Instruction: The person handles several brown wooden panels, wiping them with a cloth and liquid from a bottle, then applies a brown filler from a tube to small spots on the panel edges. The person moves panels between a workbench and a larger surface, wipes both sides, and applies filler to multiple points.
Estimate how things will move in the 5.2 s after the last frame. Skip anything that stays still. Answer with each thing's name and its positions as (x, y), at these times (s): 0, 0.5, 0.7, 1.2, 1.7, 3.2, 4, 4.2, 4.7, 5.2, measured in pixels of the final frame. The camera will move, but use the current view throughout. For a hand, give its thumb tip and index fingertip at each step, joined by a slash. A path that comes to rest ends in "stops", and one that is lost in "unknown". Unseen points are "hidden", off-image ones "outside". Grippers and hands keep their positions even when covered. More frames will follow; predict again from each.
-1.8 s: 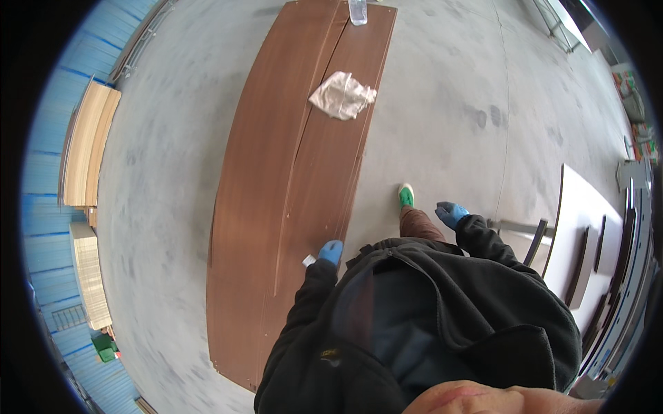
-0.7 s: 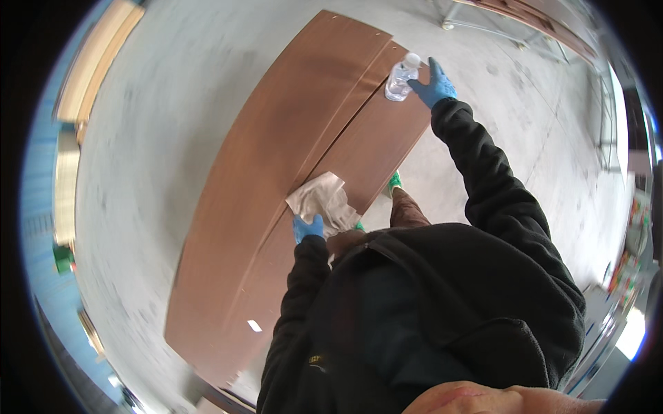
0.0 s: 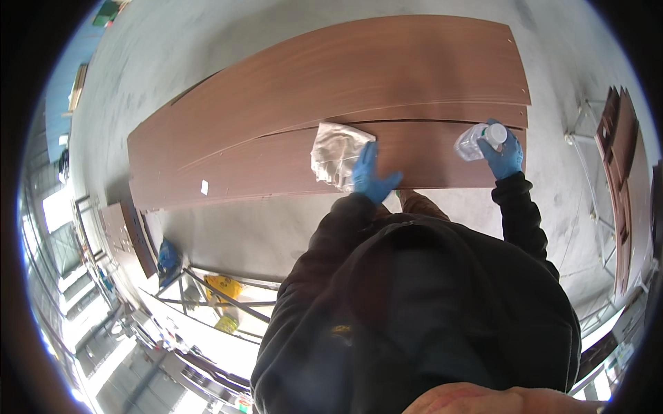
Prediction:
off-white wiping cloth: (338, 154) (338, 154) (338, 154) (338, 154) (345, 151) (378, 97) (375, 100) (375, 93) (317, 99) (436, 90)
clear plastic bottle with white cap: (479, 141) (343, 155) (309, 165) (281, 180) (272, 192) (345, 152) (334, 146) (334, 142) (234, 163) (233, 181)
left hand: (398, 175)/(375, 144) (361, 171)/(324, 132) (324, 180)/(287, 149) (287, 194)/(261, 178) (282, 199)/(264, 182) (346, 144)/(359, 148) (339, 138)/(349, 141) (345, 148)/(342, 134) (247, 162)/(230, 162) (239, 177)/(227, 186)
right hand: (478, 142)/(489, 123) (316, 171)/(317, 141) (284, 184)/(280, 155) (295, 174)/(290, 147) (332, 176)/(326, 149) (400, 84)/(382, 84) (396, 82)/(381, 83) (395, 76)/(383, 77) (297, 130)/(296, 112) (407, 106)/(413, 83)

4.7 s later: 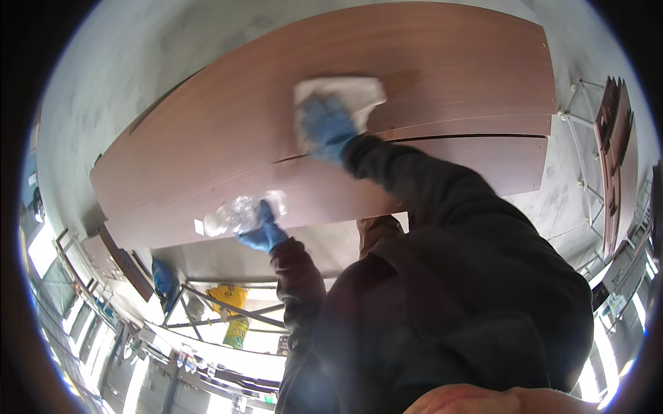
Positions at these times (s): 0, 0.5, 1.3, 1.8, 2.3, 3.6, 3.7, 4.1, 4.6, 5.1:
off-white wiping cloth: (337, 107) (482, 98) (547, 49) (540, 27) (484, 24) (253, 133) (244, 136) (219, 156) (136, 194) (126, 193)
clear plastic bottle with white cap: (245, 213) (244, 227) (245, 223) (245, 223) (245, 223) (245, 223) (247, 223) (212, 237) (144, 249) (135, 243)
left hand: (259, 204)/(233, 204) (247, 217)/(231, 227) (361, 134)/(315, 111) (352, 141)/(305, 117) (349, 141)/(303, 116) (281, 224)/(241, 221) (279, 221)/(236, 220) (230, 233)/(205, 228) (150, 238)/(139, 252) (138, 235)/(132, 246)
right hand: (311, 147)/(306, 122) (443, 112)/(452, 86) (509, 31)/(521, 25) (495, 18)/(502, 9) (437, 42)/(437, 28) (291, 148)/(284, 114) (283, 152)/(275, 119) (266, 159)/(253, 128) (164, 197)/(152, 186) (158, 190)/(148, 177)

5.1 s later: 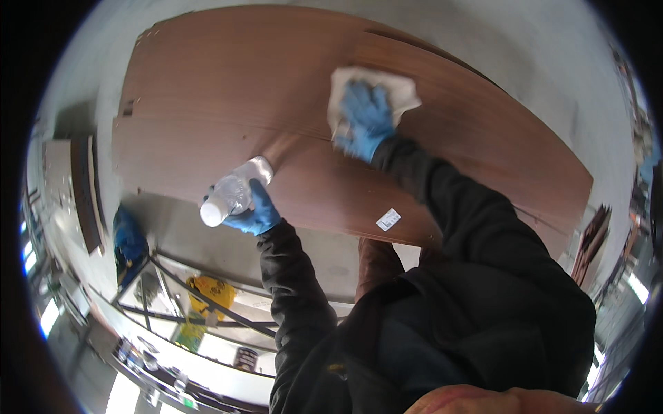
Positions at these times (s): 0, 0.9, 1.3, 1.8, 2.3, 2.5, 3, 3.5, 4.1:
off-white wiping cloth: (370, 103) (408, 141) (427, 68) (536, 194) (521, 211) (529, 233) stops
long brown wooden panel: (477, 135) (477, 135) (477, 135) (477, 135) (477, 135) (477, 135) (477, 135) (469, 143) (498, 165)
left hand: (252, 180)/(211, 191) (336, 216)/(295, 225) (355, 227)/(315, 229) (384, 215)/(352, 203) (428, 208)/(410, 189) (416, 195)/(388, 188) (428, 188)/(432, 194) (454, 180)/(452, 188) (468, 191)/(463, 204)
right hand: (341, 134)/(342, 105) (379, 179)/(385, 145) (400, 85)/(402, 66) (522, 180)/(536, 175) (506, 210)/(519, 201) (519, 227)/(528, 222) (535, 129)/(544, 121) (532, 125)/(542, 129) (573, 176)/(583, 171)

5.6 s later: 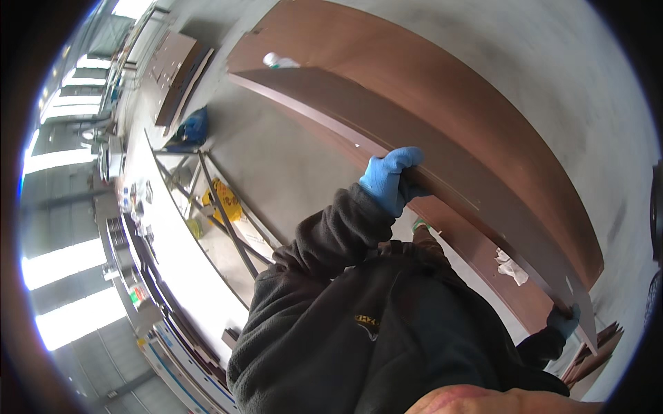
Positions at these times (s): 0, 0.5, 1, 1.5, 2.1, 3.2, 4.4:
long brown wooden panel: (456, 176) (296, 167) (196, 188) (174, 193) (163, 206) (189, 183) (187, 185)
left hand: (407, 155)/(420, 155) (189, 247)/(197, 232) (169, 280)/(170, 272) (162, 272)/(165, 269) (159, 262)/(163, 262) (207, 224)/(217, 218) (191, 204)/(199, 195)
right hand: (572, 303)/(572, 297) (619, 222)/(617, 200) (183, 26)/(200, 18) (138, 112)/(141, 111) (132, 157)/(135, 155) (168, 150)/(172, 145) (141, 201)/(142, 202)

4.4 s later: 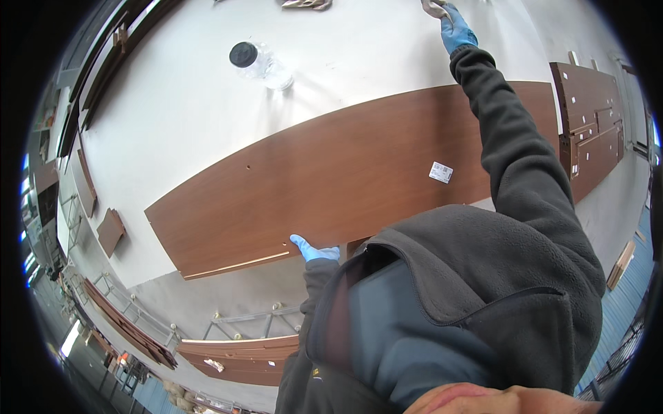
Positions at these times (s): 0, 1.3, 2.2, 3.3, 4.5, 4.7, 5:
long brown wooden panel: (357, 168) (427, 134) (424, 134) (424, 104) stops
beige folded rag: (436, 9) (503, 84) (560, 145) (499, 154) (510, 136) (511, 133) (497, 130)
clear plastic bottle with black cap: (262, 66) (262, 66) (262, 66) (262, 66) (474, 167) (477, 170) (477, 158)
left hand: (290, 235)/(310, 224) (338, 204)/(350, 193) (343, 202)/(357, 192) (366, 185)/(373, 199) (484, 170)/(473, 161) (492, 173)/(477, 171) (488, 154)/(476, 164)
right hand: (416, 12)/(408, 11) (495, 93)/(495, 80) (551, 139)/(564, 134) (506, 148)/(491, 145) (522, 138)/(505, 127) (521, 139)/(504, 128) (506, 137)/(491, 131)

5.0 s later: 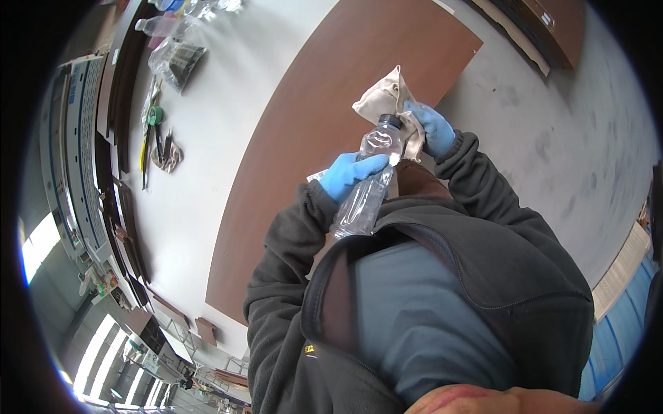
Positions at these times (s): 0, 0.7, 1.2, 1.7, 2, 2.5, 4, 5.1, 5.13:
long brown wooden panel: (306, 147) (306, 147) (306, 147) (306, 147) (306, 147) (306, 147) (319, 156) stops
beige folded rag: (390, 107) (391, 106) (388, 112) (394, 111) (396, 102) (462, 39) (434, 72) (393, 105) (392, 106)
clear plastic bottle with black cap: (369, 178) (375, 170) (370, 177) (371, 181) (273, 134) (190, 109) (221, 117) stops
left hand: (382, 159)/(387, 171) (377, 144)/(394, 165) (369, 148)/(390, 164) (375, 163)/(383, 167) (258, 126)/(264, 111) (190, 98)/(168, 109) (302, 259)/(315, 256) (307, 251)/(315, 242) (306, 251)/(315, 243)
right hand: (408, 103)/(390, 109) (411, 98)/(392, 108) (407, 105)/(386, 114) (411, 103)/(392, 110) (385, 129)/(377, 117) (438, 61)/(436, 46) (439, 94)/(432, 82) (395, 137)/(382, 87) (395, 137)/(382, 88)

